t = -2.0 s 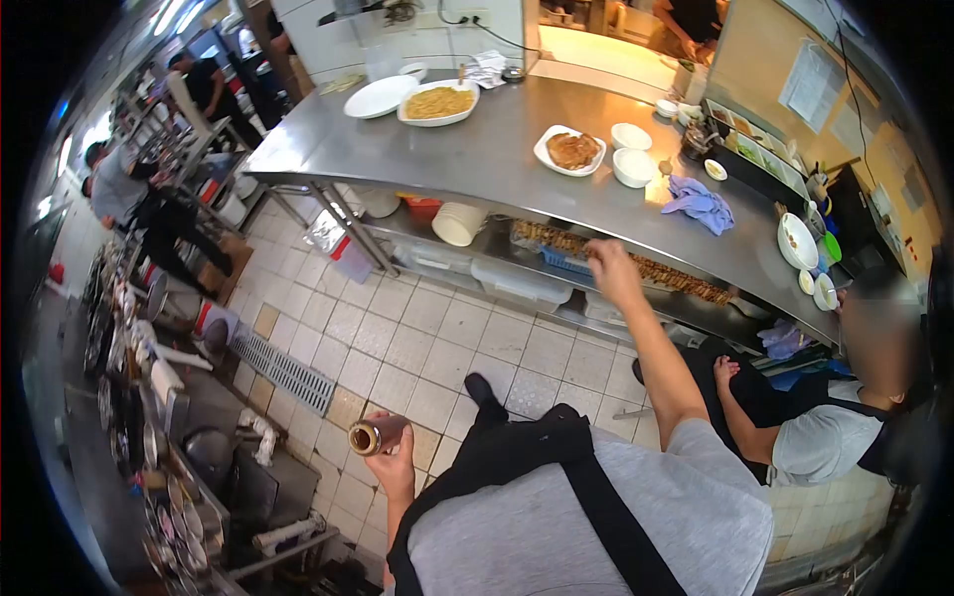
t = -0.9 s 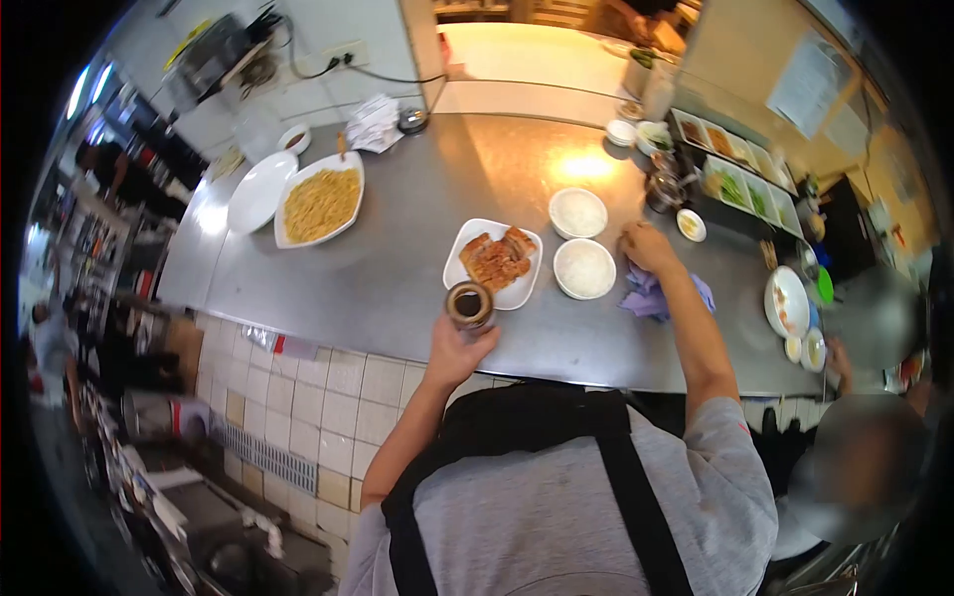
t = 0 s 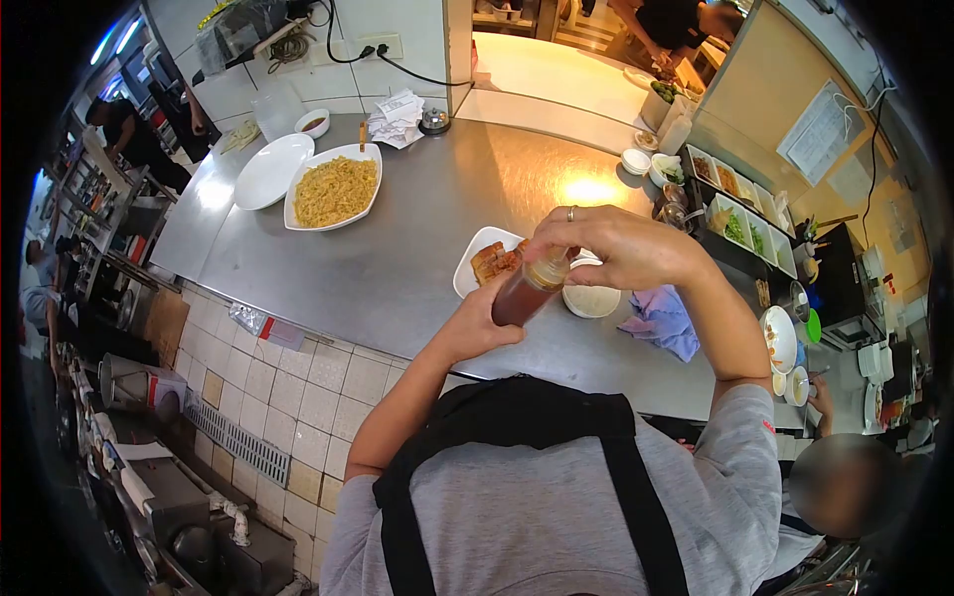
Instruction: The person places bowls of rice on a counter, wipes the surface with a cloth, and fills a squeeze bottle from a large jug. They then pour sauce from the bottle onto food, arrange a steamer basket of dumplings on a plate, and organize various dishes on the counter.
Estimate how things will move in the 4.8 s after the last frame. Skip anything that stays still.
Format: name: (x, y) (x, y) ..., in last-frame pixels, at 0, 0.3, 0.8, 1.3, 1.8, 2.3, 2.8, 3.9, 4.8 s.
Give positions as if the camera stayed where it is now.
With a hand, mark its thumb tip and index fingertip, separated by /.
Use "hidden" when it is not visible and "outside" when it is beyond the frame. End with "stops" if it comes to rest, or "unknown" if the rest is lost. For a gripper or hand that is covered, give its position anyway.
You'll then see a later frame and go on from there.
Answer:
squeeze bottle of red-brown sauce: (525, 291) (516, 289) (502, 284) (517, 295) (553, 289) (636, 257) (707, 271) (723, 248) (531, 302)
squeeze bottle nozzle cap: (549, 265) (538, 259) (537, 247) (556, 243) (577, 245) (657, 211) (723, 226) (723, 219) (523, 264)
purple cloth: (662, 320) (662, 320) (662, 320) (662, 320) (662, 320) (668, 337) (710, 246) (702, 289) (713, 310)
squeeze bottle of yellow sauce: hidden hidden hidden hidden hidden (743, 223) (743, 223) (743, 223) (723, 221)
left hand: (521, 334)/(526, 274) (517, 333)/(515, 270) (521, 307)/(491, 257) (539, 331)/(527, 288) (570, 320)/(553, 281) (622, 240)/(634, 251) (710, 272)/(695, 236) (719, 262)/(699, 219) (555, 312)/(520, 278)
right hand: (578, 282)/(534, 257) (543, 279)/(543, 247) (514, 276)/(523, 238) (516, 270)/(525, 240) (642, 261)/(643, 246) (670, 332)/(675, 320) (730, 255)/(729, 238) (707, 304)/(723, 275) (722, 214)/(727, 209)

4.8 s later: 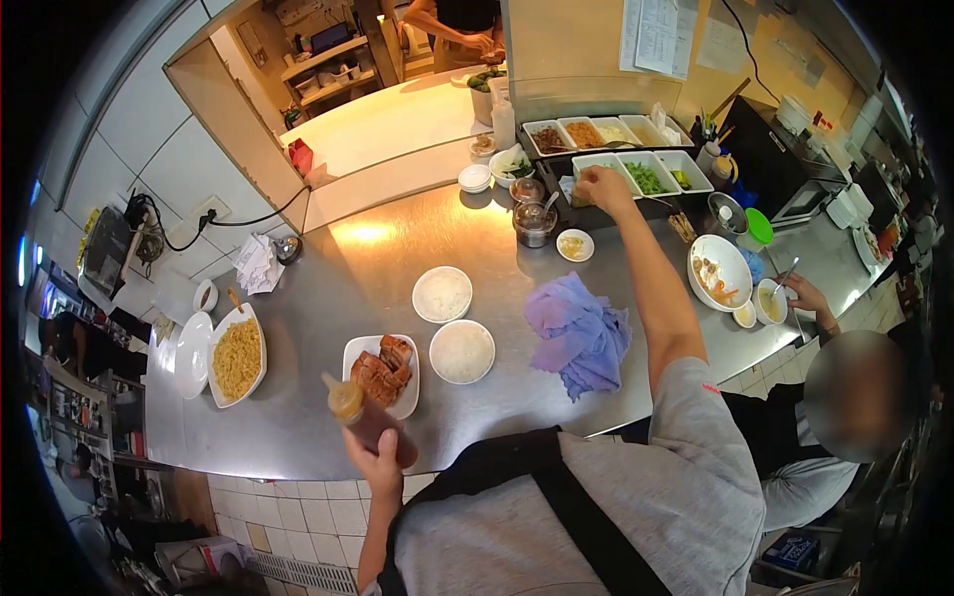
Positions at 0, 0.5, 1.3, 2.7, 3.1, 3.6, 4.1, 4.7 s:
squeeze bottle of red-brown sauce: (373, 423) (342, 438) (494, 324) (577, 190) stops
squeeze bottle nozzle cap: (344, 398) (306, 416) (501, 288) (578, 175) stops
purple cloth: (578, 334) (578, 334) (578, 334) (570, 341) (555, 367) (561, 404) (586, 332) (563, 326)
squeeze bottle of yellow sauce: (581, 191) (568, 160) (559, 166) (559, 166) (559, 166) (559, 166) (559, 166) hidden
left hand: (387, 430)/(359, 403) (350, 435)/(337, 422) (504, 372)/(453, 307) (377, 410)/(359, 399) (486, 441)/(483, 408) (532, 436)/(524, 412) (398, 431)/(401, 429) (317, 419)/(304, 416)
right hand: (579, 183)/(584, 173) (563, 147)/(567, 147) (498, 327)/(486, 278) (556, 352)/(552, 336) (551, 396)/(539, 379) (541, 422)/(539, 410) (576, 336)/(580, 317) (404, 89)/(396, 50)

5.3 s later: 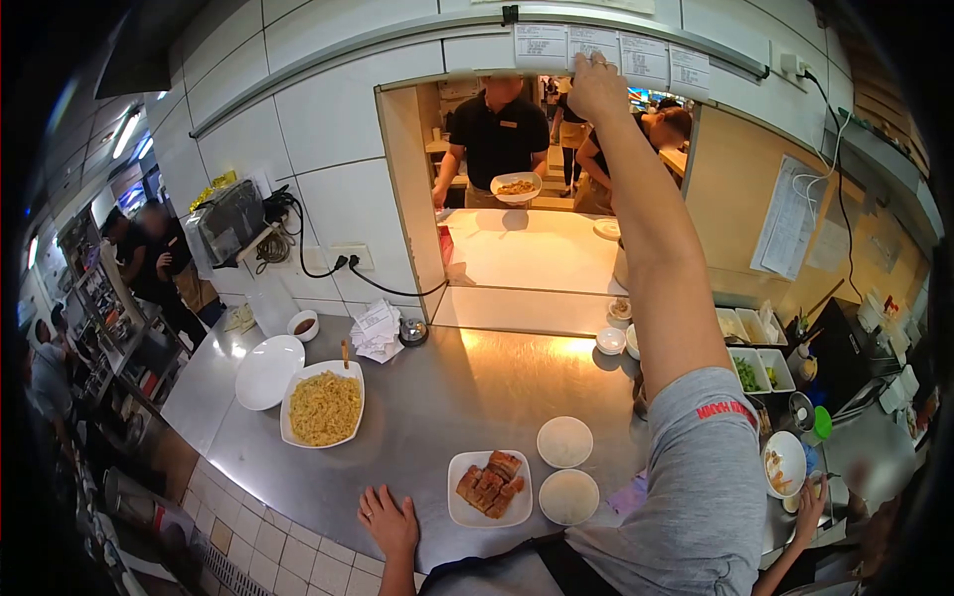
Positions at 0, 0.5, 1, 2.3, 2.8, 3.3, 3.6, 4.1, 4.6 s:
wooden clothespin: hidden hidden hidden hidden hidden hidden outside outside (521, 485)
right hand: (581, 83)/(582, 54) (584, 85)/(585, 54) (582, 76)/(578, 49) outside (680, 586)/(662, 583) (688, 595)/(666, 577) (661, 595)/(650, 591) outside (537, 484)/(543, 477)

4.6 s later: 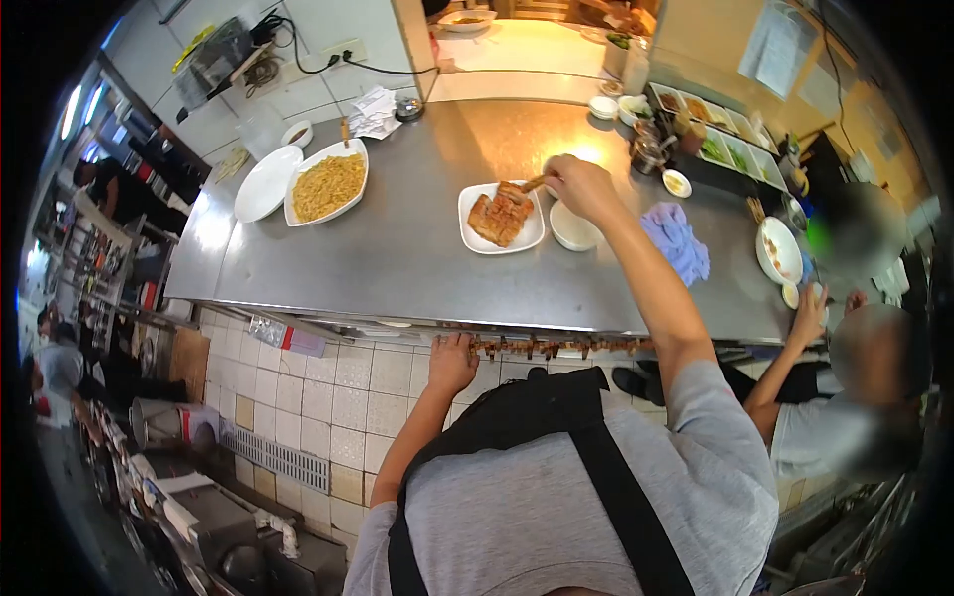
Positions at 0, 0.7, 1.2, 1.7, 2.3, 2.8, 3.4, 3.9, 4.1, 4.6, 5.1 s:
purple cloth: (675, 241) (675, 241) (675, 241) (675, 241) (675, 241) (675, 241) (675, 241) (655, 234) (627, 217) (482, 275) (684, 245)
square white plate of roast pork: (501, 218) (501, 217) (498, 166) (492, 102) (489, 82) stops
white bowl of rice: (569, 176) (569, 176) (553, 146) (537, 88) (539, 78) stops
white bowl of rice: (574, 225) (574, 225) (574, 225) (574, 225) (579, 225) (542, 155) (534, 102) stops
wooden clothespin: (534, 183) (487, 178) (493, 133) (487, 79) (486, 62) stops
left hand: (475, 359)/(469, 337) (482, 248)/(467, 234) (475, 185)/(469, 174) (475, 110)/(460, 111) (412, 207)/(415, 202) (395, 241)/(395, 235) stops
right hand: (549, 180)/(554, 176) (546, 152)/(547, 128) (554, 164)/(552, 118) (532, 94)/(545, 66) (589, 237)/(595, 186) (533, 169)/(557, 122) (574, 158)/(577, 134) (659, 223)/(678, 208) (609, 216)/(630, 190) (481, 298)/(471, 275) (675, 256)/(683, 238)

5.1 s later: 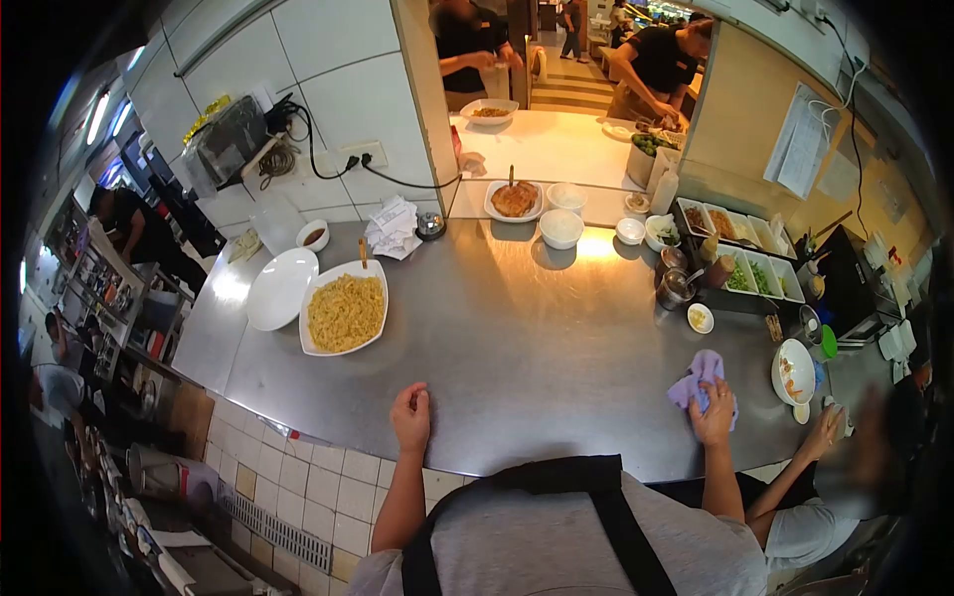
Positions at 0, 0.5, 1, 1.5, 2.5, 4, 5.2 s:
left hand: (423, 394)/(423, 387) (458, 373)/(456, 365) (455, 238)/(437, 217) (450, 218)/(428, 201) (452, 223)/(431, 206) stops
right hand: (694, 402)/(703, 385) (697, 383)/(710, 371) (680, 387)/(694, 372) stops

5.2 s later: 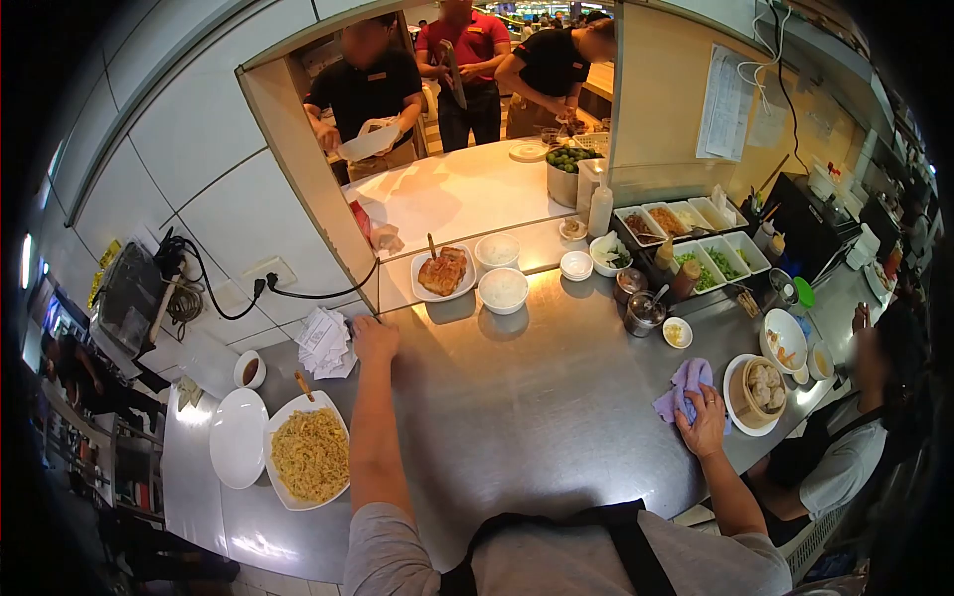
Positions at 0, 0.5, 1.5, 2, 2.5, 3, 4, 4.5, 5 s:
squeeze bottle of red-brown sauce: (684, 280) (684, 280) (684, 280) (684, 280) (686, 273) (628, 372) (613, 390) (705, 254) (698, 284)
squeeze bottle nozzle cap: (692, 268) (692, 268) (692, 268) (692, 268) (687, 262) hidden hidden (708, 246) (702, 273)
purple cloth: (687, 393) (688, 394) (625, 455) (577, 465) (441, 512) (441, 514) stops
bamboo dumpling steamer on white plate: (757, 393) (757, 393) (757, 392) (664, 411) (564, 412) stops
left hand: (390, 324)/(359, 309) (378, 390)/(294, 373) (582, 482)/(564, 448) (583, 487)/(583, 470) (468, 523)/(442, 517) (468, 524)/(442, 517) (472, 532)/(444, 523) (472, 533)/(443, 525) unknown
right hand: (679, 416)/(689, 396) (680, 416)/(690, 397) (785, 399)/(787, 390) (696, 397)/(695, 382) (673, 283)/(697, 265) (638, 387)/(633, 362) (616, 416)/(615, 385) (691, 259)/(709, 239) (688, 331)/(691, 322)

